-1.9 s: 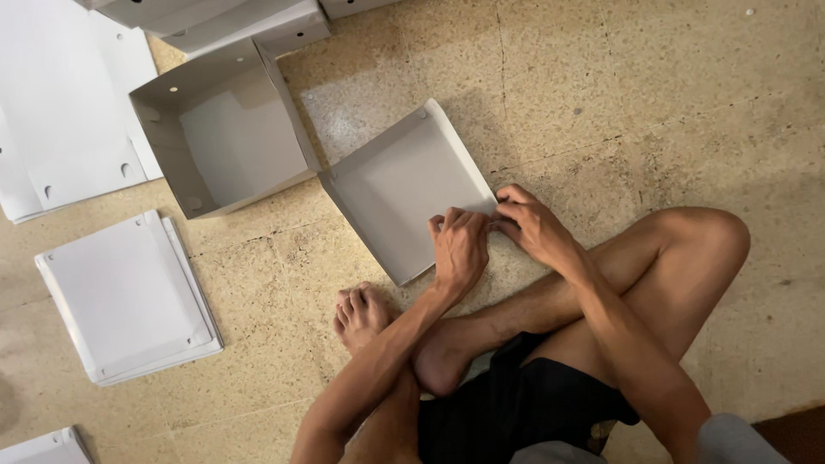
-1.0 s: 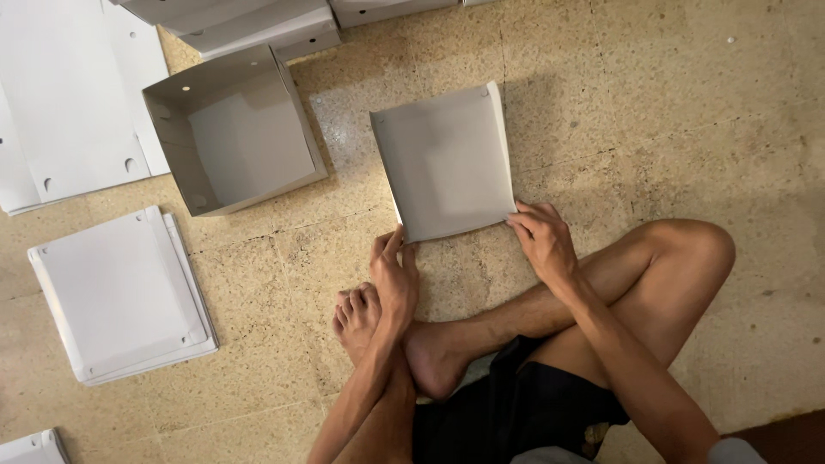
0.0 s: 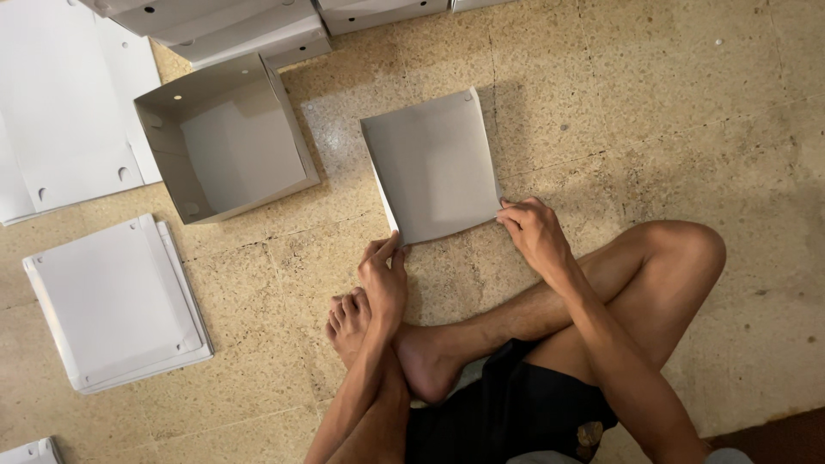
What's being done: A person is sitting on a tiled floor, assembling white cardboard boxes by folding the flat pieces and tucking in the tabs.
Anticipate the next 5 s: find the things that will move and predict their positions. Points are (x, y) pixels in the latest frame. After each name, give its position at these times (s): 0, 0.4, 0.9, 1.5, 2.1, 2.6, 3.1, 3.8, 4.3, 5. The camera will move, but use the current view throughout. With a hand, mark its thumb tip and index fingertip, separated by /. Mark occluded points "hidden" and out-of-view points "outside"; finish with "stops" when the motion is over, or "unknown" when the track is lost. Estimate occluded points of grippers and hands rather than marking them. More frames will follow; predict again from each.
white cardboard box lid: (432, 168) (437, 171) (442, 169) (422, 154) (421, 153) (414, 153) (415, 149) (407, 149) (403, 149) (397, 160)
left hand: (407, 248)/(398, 231) (392, 238)/(351, 226) (395, 224)/(367, 198) (492, 234)/(483, 215) (476, 215)/(472, 222) (462, 214)/(456, 219) (456, 218)/(458, 216) (448, 223)/(444, 224) stops
right hand: (501, 221)/(498, 222) (459, 271)/(456, 254) (530, 185)/(543, 170) (497, 196)/(496, 200) (490, 200)/(483, 210) (474, 215)/(471, 225) (471, 213)/(467, 225) (454, 221)/(452, 222) (453, 222)/(451, 223) (450, 223)/(448, 228)

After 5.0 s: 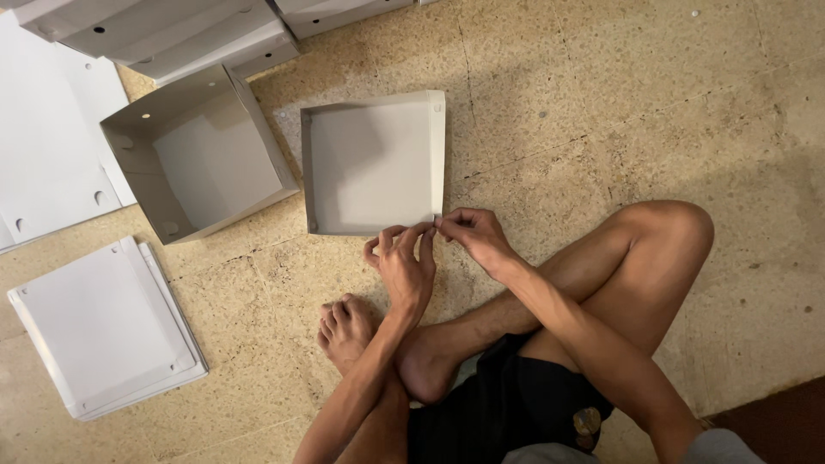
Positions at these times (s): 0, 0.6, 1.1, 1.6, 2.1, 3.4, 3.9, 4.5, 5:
white cardboard box lid: (374, 164) (371, 162) (366, 162) (360, 164) (415, 150) (473, 160) (473, 159) (480, 159) (422, 219)
left hand: (429, 229)/(430, 228) (429, 228)/(431, 225) (422, 229)/(423, 225) (423, 233)/(421, 222) (433, 237)/(433, 238) (418, 236)/(422, 227) (414, 238)/(422, 225) (417, 237)/(411, 225) (407, 219)/(414, 207)
right hand: (434, 223)/(432, 229) (431, 221)/(430, 226) (429, 226)/(422, 223) (428, 237)/(417, 222) (447, 233)/(441, 220) (428, 231)/(433, 235) (424, 228)/(428, 232) (445, 239)/(443, 241) (493, 259)/(483, 264)

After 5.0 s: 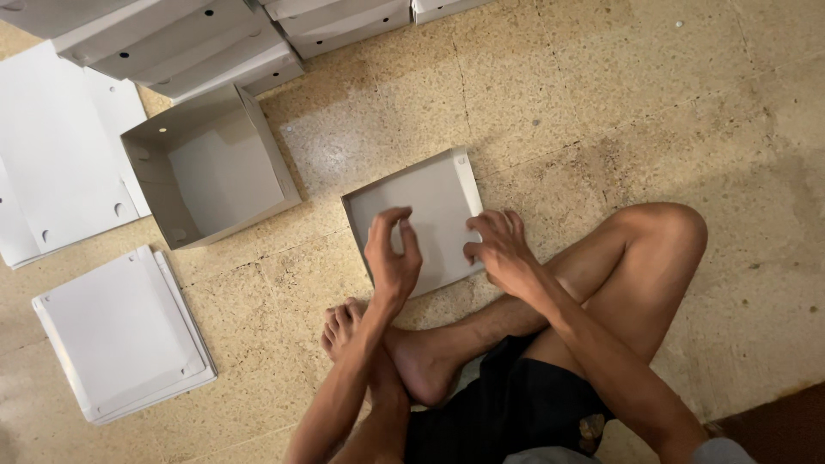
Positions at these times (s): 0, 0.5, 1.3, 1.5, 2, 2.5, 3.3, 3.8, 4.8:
white cardboard box lid: (419, 222) (421, 228) (410, 245) (408, 242) (407, 242) (406, 242) (409, 242) (409, 241) (425, 237)
left hand: (402, 218)/(408, 207) (444, 154)/(455, 144) (453, 180)/(445, 173) (451, 179)/(448, 180) (451, 185)/(452, 180) (455, 184)/(452, 181) (459, 188)/(459, 187) (457, 188)/(458, 182) (360, 205)/(343, 181)
right hand: (488, 259)/(478, 264) (464, 189)/(471, 174) (460, 183)/(456, 183) (460, 179)/(456, 182) (458, 178)/(453, 179) (457, 179)/(453, 179) (459, 181)/(455, 182) (459, 176)/(455, 185) (467, 173)/(468, 162)

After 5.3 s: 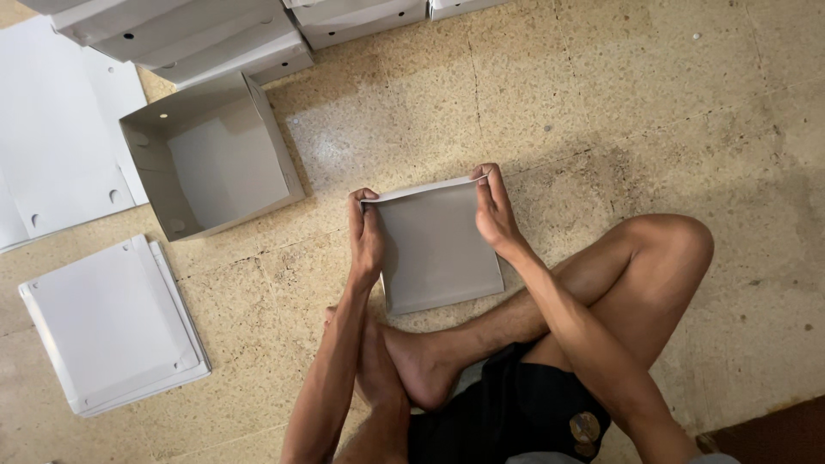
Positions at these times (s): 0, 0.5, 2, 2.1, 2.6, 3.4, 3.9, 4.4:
white cardboard box lid: (434, 246) (438, 246) (427, 199) (425, 200) (422, 197) (413, 191) (404, 197) (425, 169)
left hand: (365, 203)/(375, 195) (371, 198)/(377, 194) (375, 202)/(347, 176) (376, 212)/(350, 181) (367, 211)/(354, 182) (359, 196)/(321, 171) (360, 203)/(330, 177) (362, 219)/(326, 187)
right hand: (483, 179)/(470, 180) (480, 184)/(476, 182) (478, 190)/(484, 153) (475, 190)/(484, 154) (467, 186)/(480, 150) (485, 182)/(483, 155) (470, 197)/(463, 170) (480, 201)/(491, 145)

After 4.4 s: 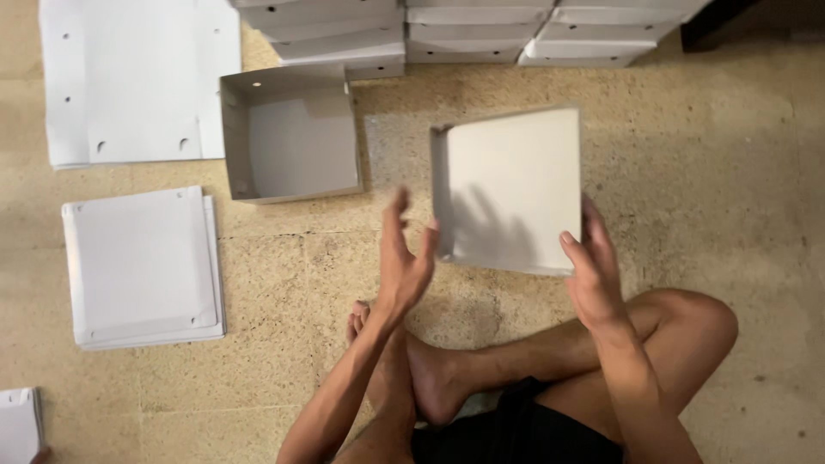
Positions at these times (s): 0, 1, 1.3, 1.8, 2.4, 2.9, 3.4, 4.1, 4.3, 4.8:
white cardboard box lid: (508, 192) (312, 134) (309, 128) (319, 134) (328, 178) (333, 187) (349, 218) (326, 220) stops
left hand: (441, 223)/(406, 187) (229, 142)/(213, 136) (215, 130)/(210, 124) (224, 132)/(218, 123) (245, 165)/(233, 162) (231, 131)/(231, 128) (252, 158)/(241, 162) (287, 258)/(260, 260) (292, 252)/(258, 256) (275, 252)/(244, 247)
right hand: (556, 231)/(573, 186) (331, 126)/(337, 127) (317, 119)/(332, 120) (318, 123)/(332, 121) (336, 151)/(351, 152) (315, 113)/(325, 103) (333, 140)/(340, 142) (363, 246)/(377, 243) (366, 243)/(376, 241) (367, 227)/(380, 204)

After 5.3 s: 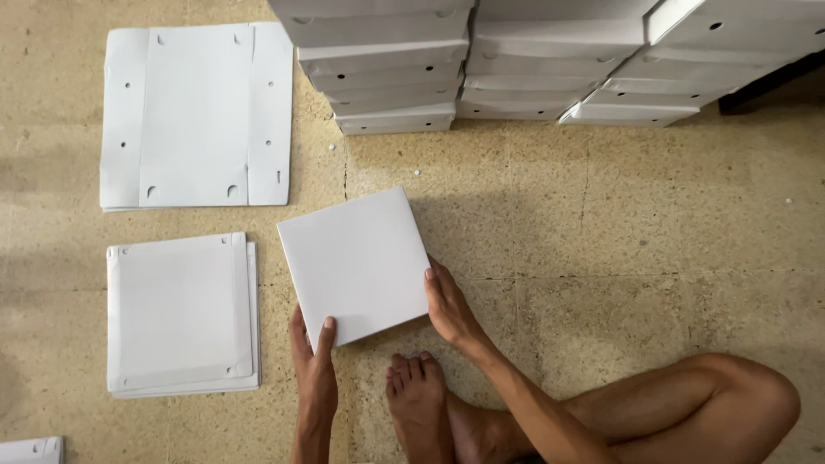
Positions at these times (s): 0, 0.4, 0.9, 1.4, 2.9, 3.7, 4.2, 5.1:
white cardboard box lid: (356, 268) (346, 237) outside outside outside stops
deep cardboard box base: hidden hidden (314, 58) outside outside stops
large flat white box blank: (197, 116) (197, 116) (197, 116) (197, 116) (197, 116) (197, 116) (191, 123) (157, 94)
left hand: (327, 320)/(305, 296) (301, 311)/(279, 289) (144, 5)/outside outside (292, 199)/(262, 175) (288, 202)/(260, 175) (286, 208)/(271, 179) (135, 141)/(126, 121)
right hand: (429, 268)/(412, 258) (481, 292)/(472, 250) (549, 292)/(563, 254) (550, 293)/(563, 256) (547, 287)/(557, 259) stops

